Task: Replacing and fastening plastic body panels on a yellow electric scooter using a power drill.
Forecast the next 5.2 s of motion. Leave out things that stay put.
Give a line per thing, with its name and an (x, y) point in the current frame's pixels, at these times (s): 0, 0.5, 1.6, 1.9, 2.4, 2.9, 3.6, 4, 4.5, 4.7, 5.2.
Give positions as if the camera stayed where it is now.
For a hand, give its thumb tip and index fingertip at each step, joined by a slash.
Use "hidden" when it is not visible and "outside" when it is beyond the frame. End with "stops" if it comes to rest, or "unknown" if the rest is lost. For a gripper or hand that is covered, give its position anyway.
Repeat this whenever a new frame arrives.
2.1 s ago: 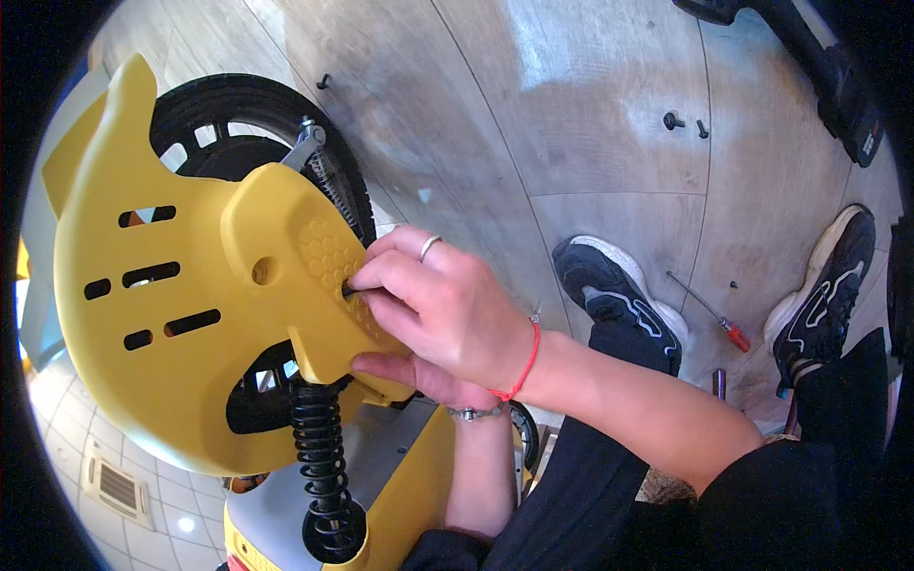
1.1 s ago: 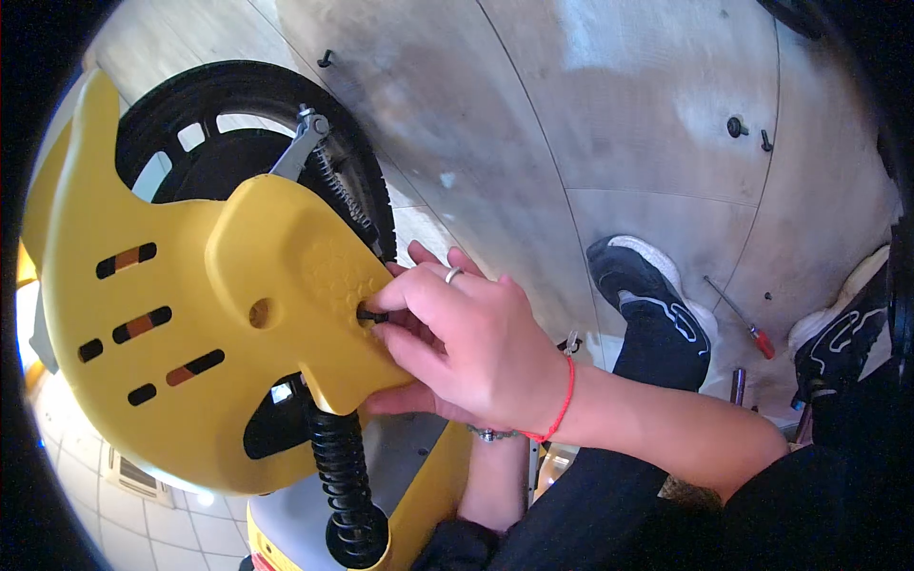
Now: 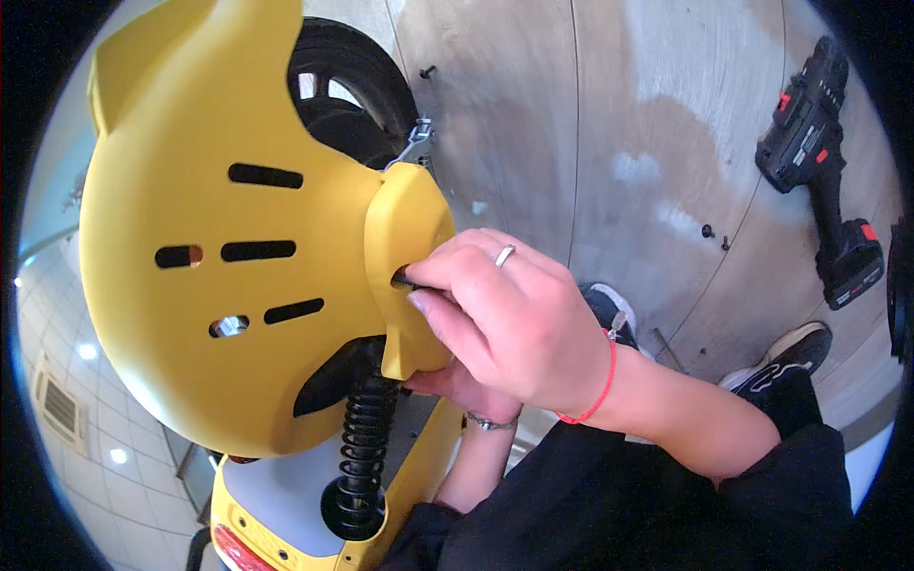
yellow plastic side cover panel: (404, 257) (437, 262) hidden hidden hidden hidden (455, 279) (439, 282) (440, 267) stops
black bolt: (407, 278) (420, 275) (453, 265) (462, 262) (455, 273) (460, 266) (452, 270) (455, 266) (448, 270) (479, 269) (478, 231)
left hand: (397, 370)/(435, 288) (397, 379)/(442, 269) (443, 347)/(483, 271) (434, 344)/(464, 279) (440, 334)/(462, 287) (448, 338)/(470, 285) (432, 330)/(475, 226) (412, 304)/(461, 184) (421, 299)/(471, 208) (432, 294)/(471, 214) (433, 344)/(446, 271)
right hand: (430, 296)/(428, 278) (435, 292)/(433, 269) (485, 272)/(486, 244) (467, 278)/(469, 245) (466, 289)/(456, 268) (475, 279)/(461, 261) (464, 286)/(464, 262) (466, 282)/(470, 253) (451, 279)/(469, 254) (500, 263)/(495, 239) (425, 279)/(439, 170)

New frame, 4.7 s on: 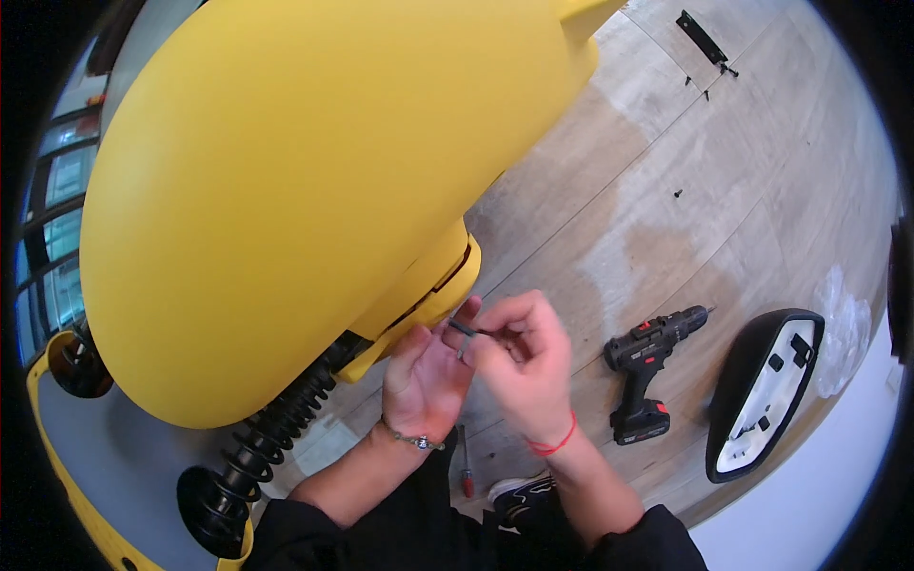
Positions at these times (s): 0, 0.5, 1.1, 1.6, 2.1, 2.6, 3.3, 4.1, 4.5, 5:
yellow plastic side cover panel: (421, 310) (407, 306) (377, 316) (363, 308) (350, 295) (312, 277) (303, 276) stops
black bolt: (463, 328) (474, 305) (447, 310) (453, 306) (446, 298) (471, 307) (501, 317) (472, 316) (454, 316) (438, 326)
left hand: (419, 326)/(452, 286) (368, 362)/(391, 308) (305, 384)/(346, 340) (255, 388)/(308, 347) (257, 390)/(293, 359) (349, 348)/(395, 298) (341, 345)/(406, 289) unknown
right hand: (483, 333)/(489, 318) (423, 313)/(464, 247) (396, 325)/(414, 264) (402, 308)/(424, 250) (405, 300)/(414, 248) (391, 307)/(405, 252) (501, 317)/(498, 290) (446, 325)/(459, 306) (447, 329)/(463, 311) (438, 338)/(443, 320)

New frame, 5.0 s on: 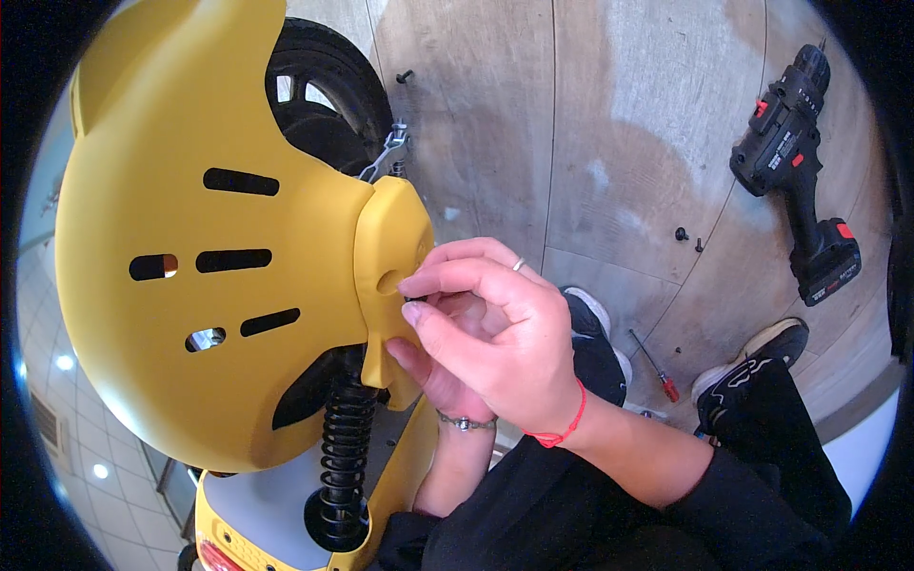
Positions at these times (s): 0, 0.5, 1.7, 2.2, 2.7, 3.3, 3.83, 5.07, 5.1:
yellow plastic side cover panel: (391, 278) (420, 275) (533, 221) (530, 215) (507, 200) (500, 179) (500, 179) hidden hidden
black bolt: (414, 298) (389, 291) hidden hidden (590, 202) hidden hidden hidden hidden
left hand: (384, 352)/(435, 269) (396, 354)/(439, 276) (464, 312)/(482, 253) (463, 312)/(479, 250) (505, 287)/(521, 237) (529, 366)/(523, 318) unknown
right hand: (423, 311)/(416, 288) (426, 297)/(420, 272) (495, 262)/(492, 253) (539, 206)/(524, 203) (570, 213)/(568, 200) unknown

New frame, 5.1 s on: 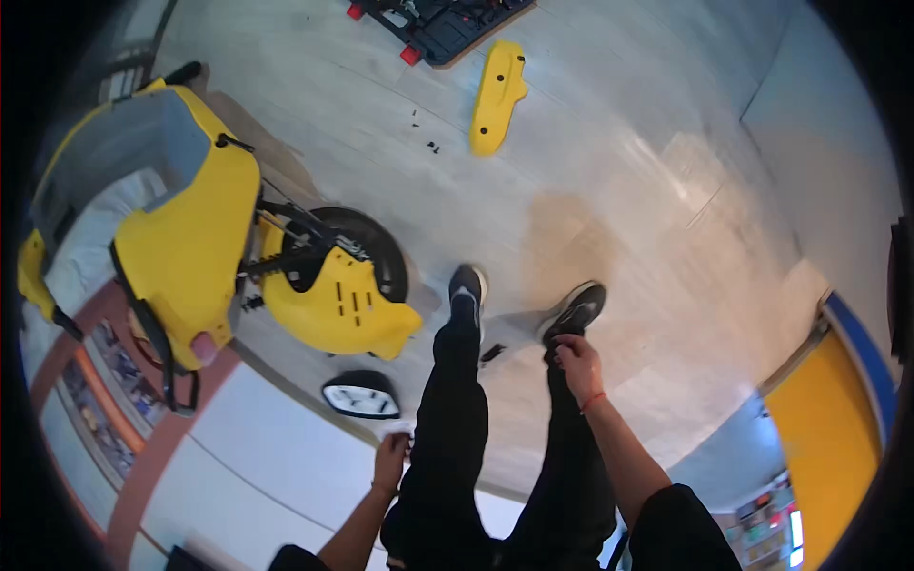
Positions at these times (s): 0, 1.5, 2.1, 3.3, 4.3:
yellow plastic side cover panel: (497, 97) (497, 100) (478, 144) (458, 186) (459, 229)
black bolt: (520, 59) (512, 66) (545, 141) stops
black round-head bolt: (500, 79) (477, 78) (440, 122) hidden hidden
left hand: (402, 437)/(404, 434) (549, 400)/(544, 389) (463, 154)/(468, 149) (493, 244)/(481, 216) (527, 258)/(516, 219)
right hand: (556, 349)/(553, 342) (485, 122)/(539, 109) (504, 200)/(539, 141) (496, 162)/(473, 160) (458, 202)/(466, 199)

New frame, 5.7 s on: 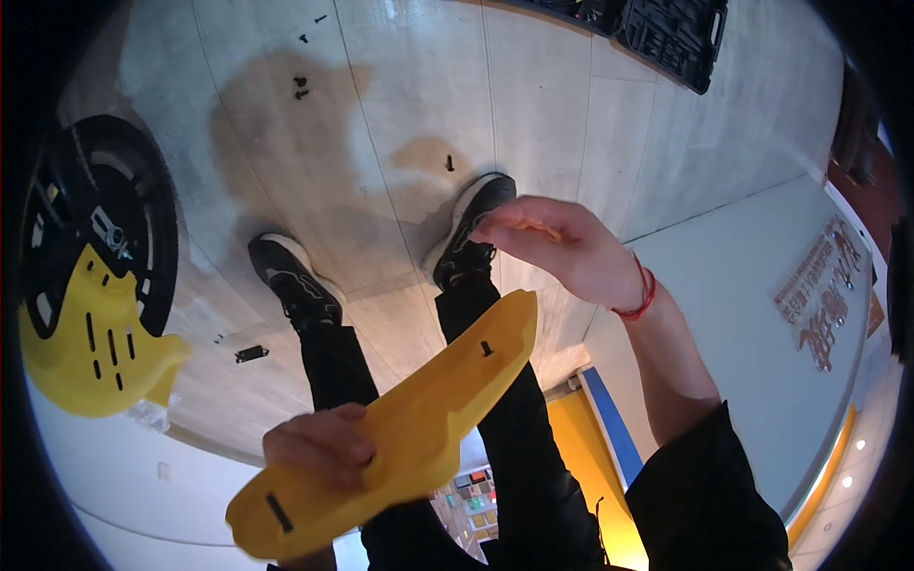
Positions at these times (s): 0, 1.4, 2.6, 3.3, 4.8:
black bolt: (486, 348) (489, 353) (473, 365) (486, 315) (473, 300)
yellow plastic side cover panel: (393, 428) (359, 297) (353, 307) (344, 309) (344, 307)
black round-head bolt: (280, 511) (282, 315) (252, 321) (274, 342) (289, 348)
left hand: (328, 494)/(349, 477) (219, 352)/(234, 264) (204, 345)/(223, 272) (249, 377)/(246, 315) (262, 391)/(250, 313)
right hand: (499, 247)/(482, 241) (508, 358)/(481, 327) (485, 375)/(458, 293) (489, 333)/(492, 300) (479, 307)/(491, 297)

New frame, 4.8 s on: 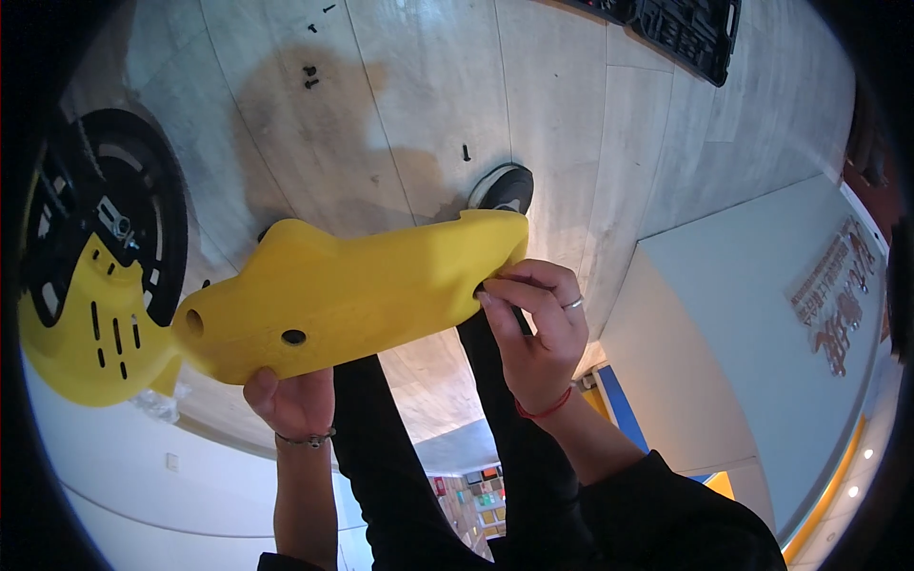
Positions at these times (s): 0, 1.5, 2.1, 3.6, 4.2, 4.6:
yellow plastic side cover panel: (350, 297) (353, 275) (361, 277) (381, 245) (335, 201) (348, 198)
black round-head bolt: (293, 337) (363, 311) (369, 310) (363, 262) (334, 204) (344, 197)
left hand: (266, 381)/(256, 303) (328, 353)/(313, 279) (333, 354)/(319, 282) (336, 296)/(335, 251) (307, 207)/(313, 190) (326, 198)/(321, 188)
right hand: (488, 298)/(500, 287) (367, 330)/(386, 305) (374, 327)/(388, 306) (440, 251)/(418, 236) (469, 168)/(484, 157) (454, 160)/(460, 147)

